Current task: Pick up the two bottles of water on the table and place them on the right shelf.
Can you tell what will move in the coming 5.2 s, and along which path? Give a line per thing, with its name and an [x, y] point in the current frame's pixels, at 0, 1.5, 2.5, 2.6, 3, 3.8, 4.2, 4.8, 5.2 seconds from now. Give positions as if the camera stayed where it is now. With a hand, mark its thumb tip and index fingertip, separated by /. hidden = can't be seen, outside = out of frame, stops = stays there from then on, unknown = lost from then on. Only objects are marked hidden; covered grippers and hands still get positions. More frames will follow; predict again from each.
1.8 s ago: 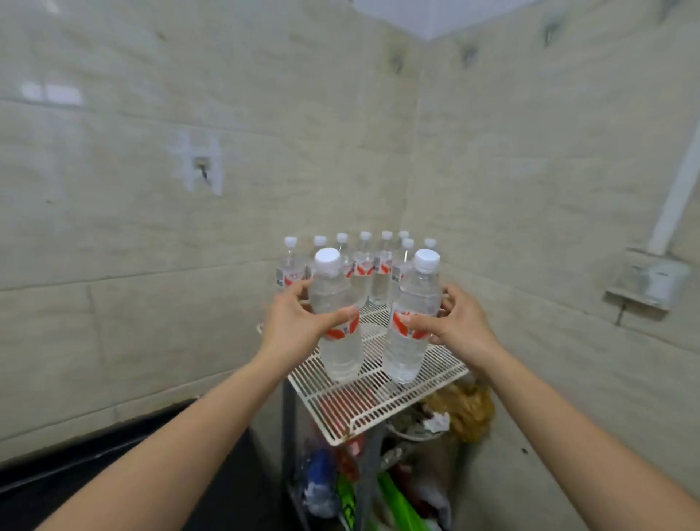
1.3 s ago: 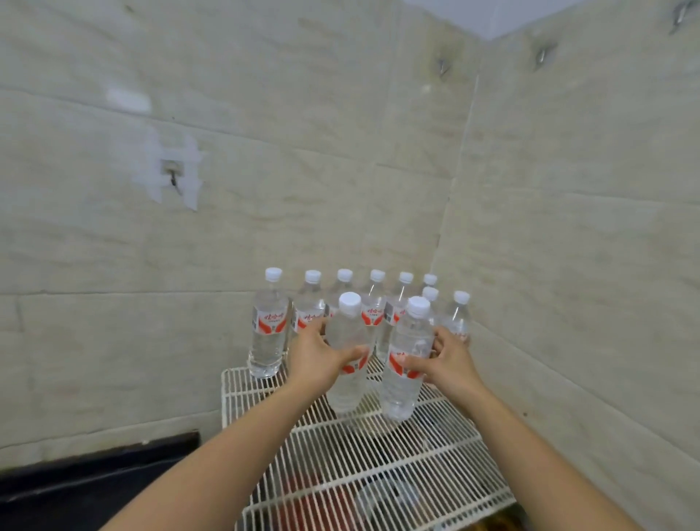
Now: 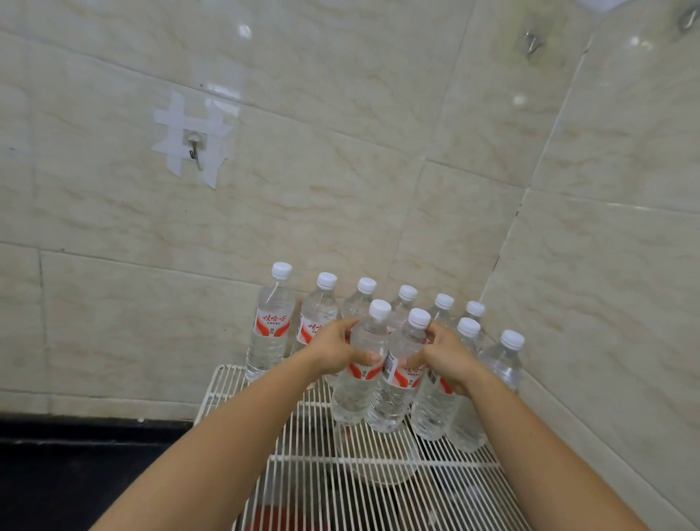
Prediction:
left hand: [376, 361]/[372, 327] [9, 439]/[33, 401] unknown
right hand: [405, 369]/[400, 329] [83, 447]/[126, 401] unknown

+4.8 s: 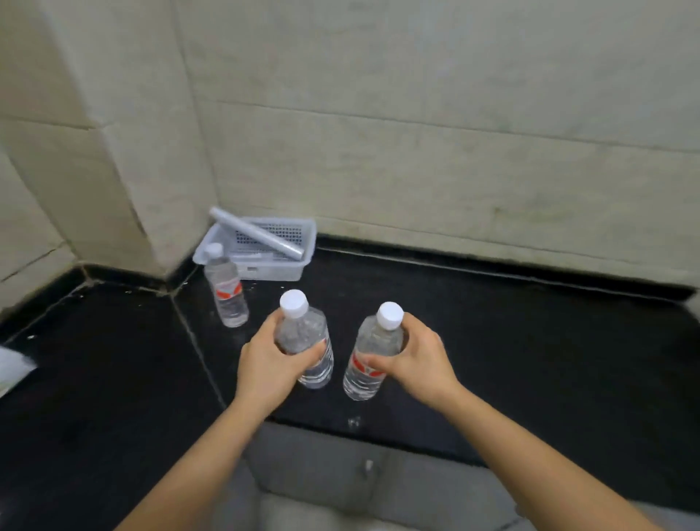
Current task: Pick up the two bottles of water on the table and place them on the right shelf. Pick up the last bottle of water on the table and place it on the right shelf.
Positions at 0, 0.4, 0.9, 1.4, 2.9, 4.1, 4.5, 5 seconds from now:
clear water bottle with red label: [304, 342] [670, 377] outside outside outside outside stops
clear water bottle with red label: [372, 353] outside outside outside outside outside stops
left hand: [326, 347]/[301, 313] outside outside outside outside outside outside [455, 367]/[434, 351]
right hand: [363, 360]/[377, 329] outside outside outside outside outside outside [505, 331]/[492, 313]

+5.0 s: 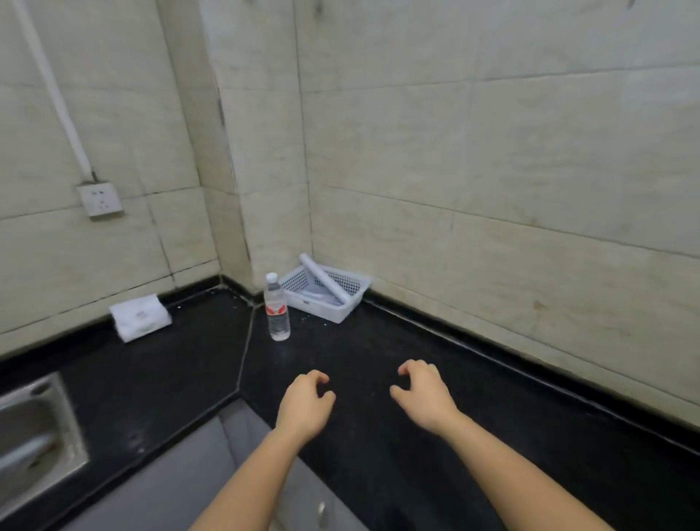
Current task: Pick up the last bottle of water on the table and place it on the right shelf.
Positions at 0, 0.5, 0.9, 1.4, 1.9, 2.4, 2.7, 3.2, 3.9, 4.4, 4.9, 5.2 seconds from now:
clear water bottle with red label: [277, 309] [277, 309] [277, 309] [283, 310] [269, 319] [273, 340] [313, 352] [522, 498] hidden hidden hidden hidden
left hand: [329, 390]/[327, 375] [227, 334]/[226, 328] [208, 343]/[205, 337] [199, 356]/[195, 343] [199, 357]/[193, 342] [204, 357]/[197, 347] [269, 351]/[270, 335] [449, 421]/[455, 384] unknown
right hand: [393, 383]/[399, 369] [284, 322]/[292, 315] [253, 311]/[265, 305] [252, 301]/[272, 287] [238, 315]/[253, 294] [243, 320]/[262, 312] [277, 328]/[303, 323] [464, 447]/[553, 454] unknown

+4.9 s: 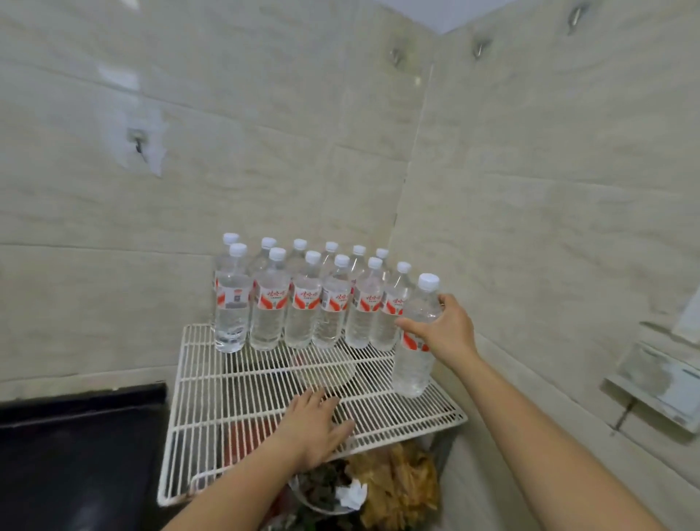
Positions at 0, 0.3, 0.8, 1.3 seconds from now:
clear water bottle with red label: [417, 336] [417, 328] [410, 323] [410, 322]

